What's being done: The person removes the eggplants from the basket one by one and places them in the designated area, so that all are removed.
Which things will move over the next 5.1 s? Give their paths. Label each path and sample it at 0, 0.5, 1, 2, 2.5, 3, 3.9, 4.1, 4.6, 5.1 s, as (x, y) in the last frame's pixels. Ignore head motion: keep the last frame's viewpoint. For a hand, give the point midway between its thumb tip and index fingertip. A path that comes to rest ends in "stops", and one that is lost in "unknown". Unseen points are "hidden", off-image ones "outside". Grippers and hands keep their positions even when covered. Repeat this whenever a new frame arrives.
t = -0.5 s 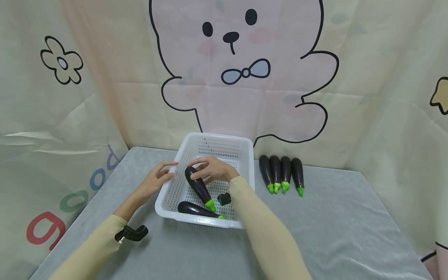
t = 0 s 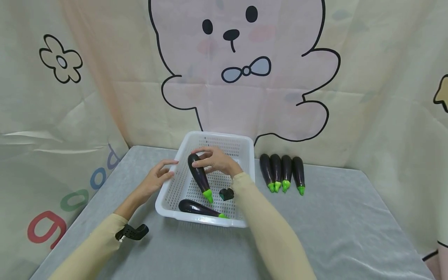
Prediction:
dark purple eggplant: (200, 177) (204, 164) (211, 157) (230, 153) (247, 153) (267, 155) (294, 171) (300, 174) (310, 177) (315, 175)
right hand: (194, 160) (202, 144) (213, 137) (237, 131) (254, 132) (277, 135) (299, 152) (305, 155) (315, 158) (320, 158)

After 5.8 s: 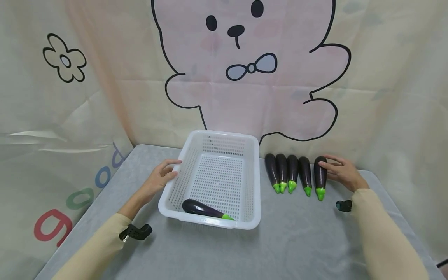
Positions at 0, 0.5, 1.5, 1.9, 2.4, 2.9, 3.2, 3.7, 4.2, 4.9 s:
right hand: (327, 160) (336, 160) (303, 149) (286, 155) (267, 166) (244, 170) (233, 175) (219, 191) (206, 199) (201, 198)

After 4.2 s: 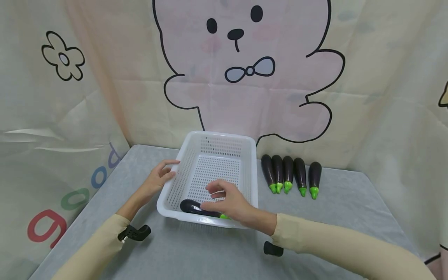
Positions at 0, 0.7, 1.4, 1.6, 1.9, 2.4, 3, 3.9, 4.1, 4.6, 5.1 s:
dark purple eggplant: (203, 209) (203, 209) (203, 209) (203, 209) (203, 210) (203, 210) (201, 211) (200, 209) (199, 208) (208, 200) (221, 191)
right hand: (205, 198) (199, 198) (197, 199) (195, 200) (192, 204) (192, 207) (193, 209) (191, 206) (191, 204) (200, 195) (216, 184)

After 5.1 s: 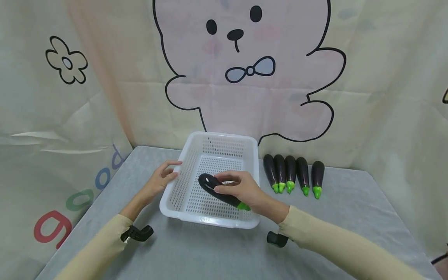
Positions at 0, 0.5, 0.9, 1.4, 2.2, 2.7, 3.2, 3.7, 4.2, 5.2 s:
dark purple eggplant: (223, 191) (234, 174) (252, 172) (273, 180) (312, 187) (326, 188) (339, 188) (340, 185) (338, 182) (332, 183)
right hand: (218, 184) (234, 163) (253, 160) (274, 169) (316, 174) (331, 175) (345, 174) (348, 171) (344, 169) (341, 170)

